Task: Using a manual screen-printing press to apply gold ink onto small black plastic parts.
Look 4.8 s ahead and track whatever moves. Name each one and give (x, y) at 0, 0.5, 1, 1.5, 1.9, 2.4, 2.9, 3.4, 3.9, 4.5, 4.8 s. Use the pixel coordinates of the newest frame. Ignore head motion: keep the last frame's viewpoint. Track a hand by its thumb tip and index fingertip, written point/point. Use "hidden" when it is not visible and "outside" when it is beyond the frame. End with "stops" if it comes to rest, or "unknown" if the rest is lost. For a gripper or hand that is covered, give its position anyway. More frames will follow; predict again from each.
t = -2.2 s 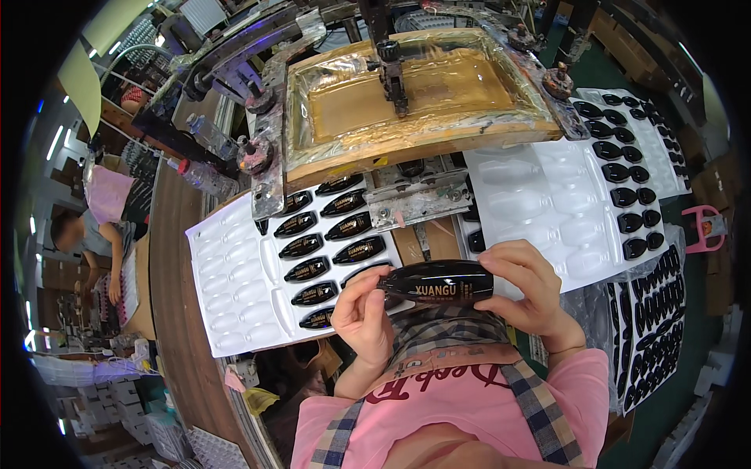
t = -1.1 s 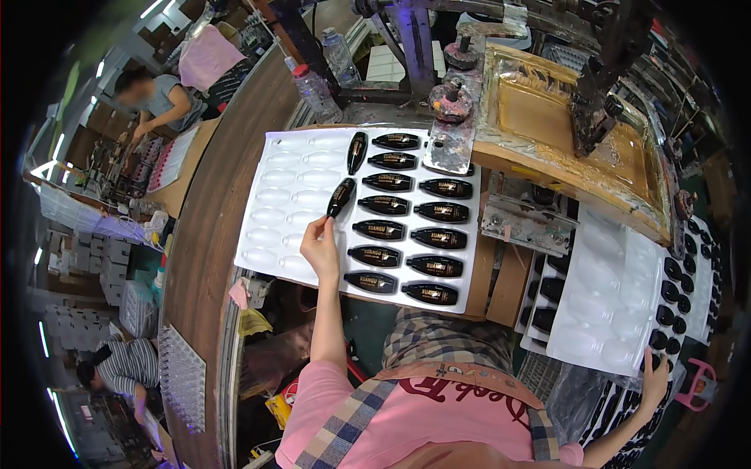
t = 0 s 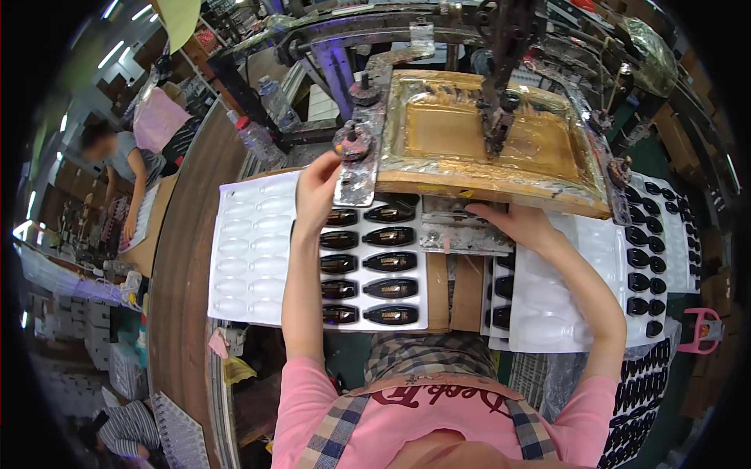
black plastic bottle: (637, 306) (637, 292) (636, 280) (642, 303) (565, 223) hidden hidden hidden hidden (273, 196) (272, 203)
black plastic bottle: (638, 281) (638, 281) (638, 281) (638, 281) (638, 281) (638, 281) (638, 280) (638, 280) (564, 218) hidden hidden
left hand: (348, 168)/(350, 161) (263, 302)/(270, 308) (266, 308)/(276, 319) (275, 296)/(280, 307) (430, 160)/(435, 148) (319, 143)/(323, 133) (250, 185)/(251, 180) (263, 178)/(262, 170) (453, 150)/(455, 135) (255, 180)/(259, 186) (254, 194)/(254, 208)
right hand: (478, 213)/(490, 181) (581, 247)/(591, 216) (633, 289)/(648, 283) (642, 297)/(650, 289) (562, 241)/(573, 212) (473, 214)/(483, 184) (590, 237)/(601, 216) (634, 272)/(649, 271) (558, 229)/(565, 197) (577, 223)/(588, 201) (632, 247)/(650, 245)

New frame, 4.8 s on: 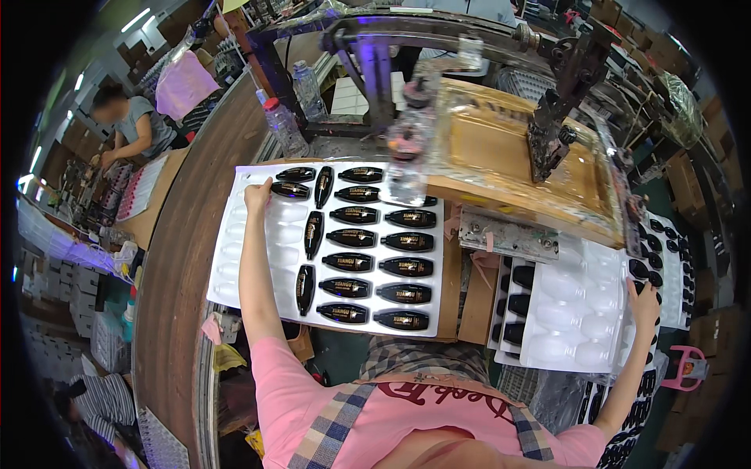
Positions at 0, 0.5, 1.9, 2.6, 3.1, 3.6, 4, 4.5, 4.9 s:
black plastic bottle: (637, 288) (621, 261) hidden hidden (278, 232) (287, 232) stops
black plastic bottle: (638, 269) (638, 269) (642, 273) hidden hidden hidden hidden (334, 226) (273, 253)
black plastic bottle: (639, 251) (639, 251) (639, 251) hidden hidden (641, 250) (585, 246) hidden hidden
left hand: (272, 178)/(269, 192) (431, 185)/(432, 170) (288, 183)/(284, 178) (398, 142)/(402, 138) (255, 218)/(259, 227) (272, 205)/(263, 214) (479, 166)/(479, 151) (307, 196)/(311, 195) (244, 246)/(249, 255)
right hand: (633, 281)/(649, 282) (613, 270)/(622, 251) (641, 269)/(649, 263) (502, 228)/(515, 200) (627, 245)/(634, 231) (637, 246)/(646, 241) (574, 253)/(587, 232) (504, 237)/(512, 211) (627, 228)/(633, 221)

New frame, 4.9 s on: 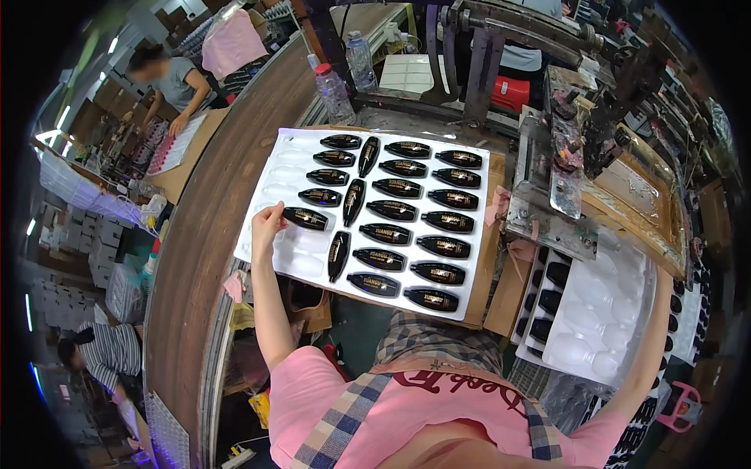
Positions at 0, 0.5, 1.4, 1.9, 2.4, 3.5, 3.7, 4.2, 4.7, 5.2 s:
black plastic bottle: hidden hidden (414, 182) (298, 241) hidden (314, 243) stops
black plastic bottle: (672, 338) (672, 338) (672, 338) (672, 338) (672, 338) (668, 341) (670, 329) (629, 311) stops
black plastic bottle: (671, 322) (671, 322) (671, 322) (671, 322) (671, 322) (671, 322) (671, 322) (671, 322) (673, 305) (674, 307)
left hand: (276, 208)/(280, 217) (328, 177)/(327, 172) (393, 147)/(395, 148) (275, 224)/(278, 233) (333, 210)/(326, 201) (539, 330)/(553, 324) (539, 329)/(553, 324) unknown
right hand: (655, 244)/(662, 238) (660, 240)/(669, 242) (539, 223)/(551, 201) (606, 281)/(619, 255) (587, 292)/(603, 266) (660, 337)/(676, 339) (653, 326)/(671, 324) (601, 312)/(630, 311) (665, 297)/(681, 300) (664, 309)/(677, 298)

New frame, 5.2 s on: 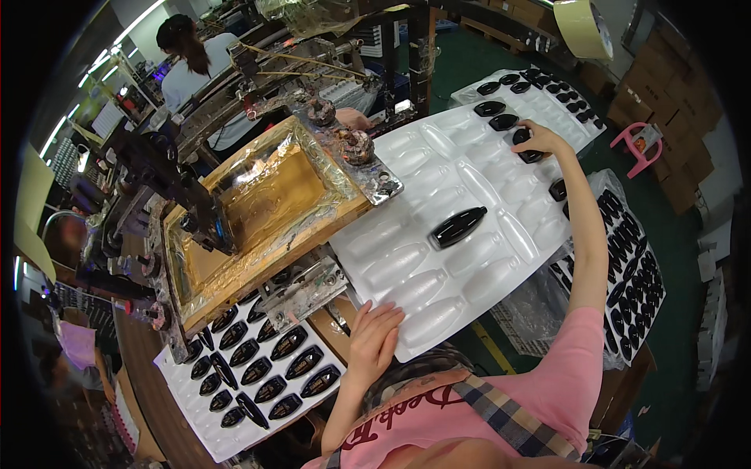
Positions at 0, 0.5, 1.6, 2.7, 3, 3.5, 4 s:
black plastic bottle: hidden hidden hidden hidden hidden (202, 385) (247, 430)
black plastic bottle: (522, 138) (529, 134) (433, 208) stops
black plastic bottle: (503, 122) (503, 122) (440, 175) (420, 186) stops
black plastic bottle: (489, 109) (489, 109) (489, 109) (503, 118) (447, 150) hidden hidden
black plastic bottle: (490, 108) (490, 108) (490, 108) (490, 108) (490, 108) (466, 127) (440, 147)
left hand: (394, 329)/(401, 317) (397, 327)/(400, 316) (388, 332)/(392, 320) (244, 271)/(240, 258) (235, 232)/(232, 219) (183, 384)/(176, 379) (233, 437)/(231, 434)
right hand: (517, 151)/(521, 126) (524, 149)/(522, 124) (426, 193)/(434, 161) (502, 115)/(511, 107) (444, 160)/(443, 130) (297, 270)/(296, 234) (406, 191)/(404, 171)

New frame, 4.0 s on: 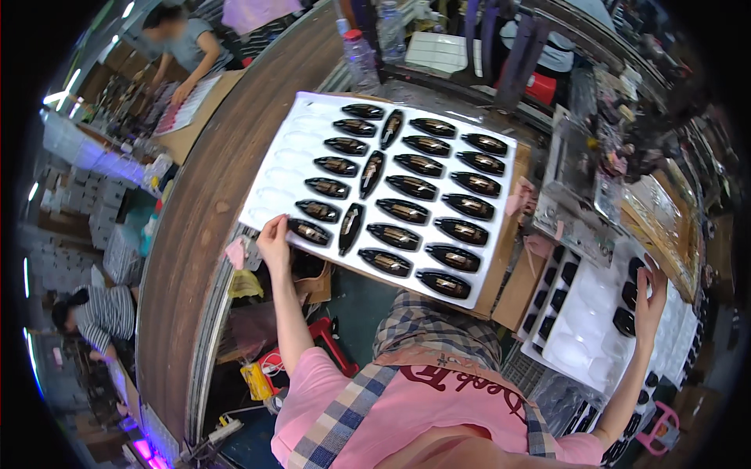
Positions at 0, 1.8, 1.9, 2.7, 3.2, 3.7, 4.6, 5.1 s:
black plastic bottle: (625, 321) (625, 321) (625, 321) (625, 321) (625, 321) (625, 321) (627, 323) (651, 326)
black plastic bottle: hidden (426, 135) (402, 125) (317, 107) (322, 104) stops
black plastic bottle: (651, 265) (584, 223) (583, 222) hidden hidden hidden (309, 120) (313, 119)
black plastic bottle: (645, 398) (645, 398) (645, 398) (643, 397) (644, 401) (646, 272) hidden hidden
left hand: (283, 220)/(283, 216) (410, 101)/(410, 92) (381, 97)/(380, 89) (294, 100)/(293, 97) (488, 142)/(495, 127) (563, 122)/(567, 114) (285, 115)/(283, 114) (391, 105)/(393, 94)
right hand: (643, 272)/(650, 260) (568, 223)/(583, 197) (569, 228)/(583, 201) (652, 373)/(660, 380) (645, 394)/(650, 392) (633, 283)/(645, 271) (619, 325)/(643, 321) (638, 328)/(654, 312)

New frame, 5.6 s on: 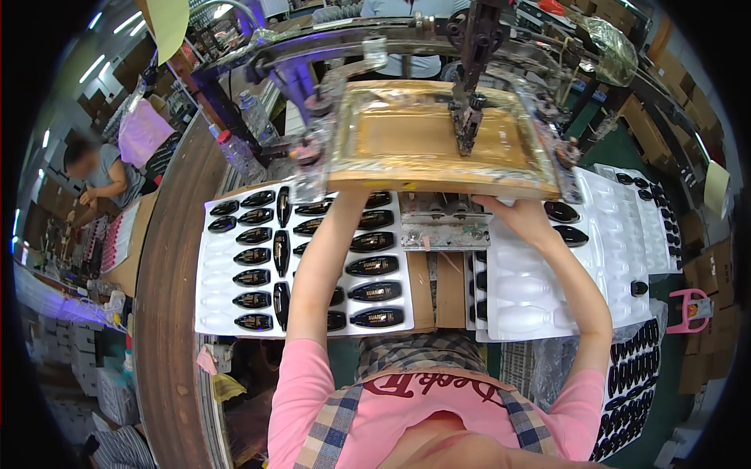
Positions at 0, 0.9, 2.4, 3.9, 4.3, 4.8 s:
black plastic bottle: hidden hidden (225, 232) (218, 262) stops
black plastic bottle: (570, 236) (565, 236) hidden hidden (223, 259) (219, 282)
black plastic bottle: (561, 212) (561, 212) (561, 212) (471, 200) hidden hidden
left hand: (399, 135)/(402, 127) (202, 231)/(202, 248) (203, 223)/(200, 221) (344, 143)/(350, 140) (199, 248)/(206, 257) (200, 273)/(202, 285)
right hand: (482, 201)/(488, 180) (573, 246)/(581, 226) (509, 205)/(516, 186) (450, 208)/(460, 184) (554, 220)/(565, 198) (634, 283)/(645, 278)

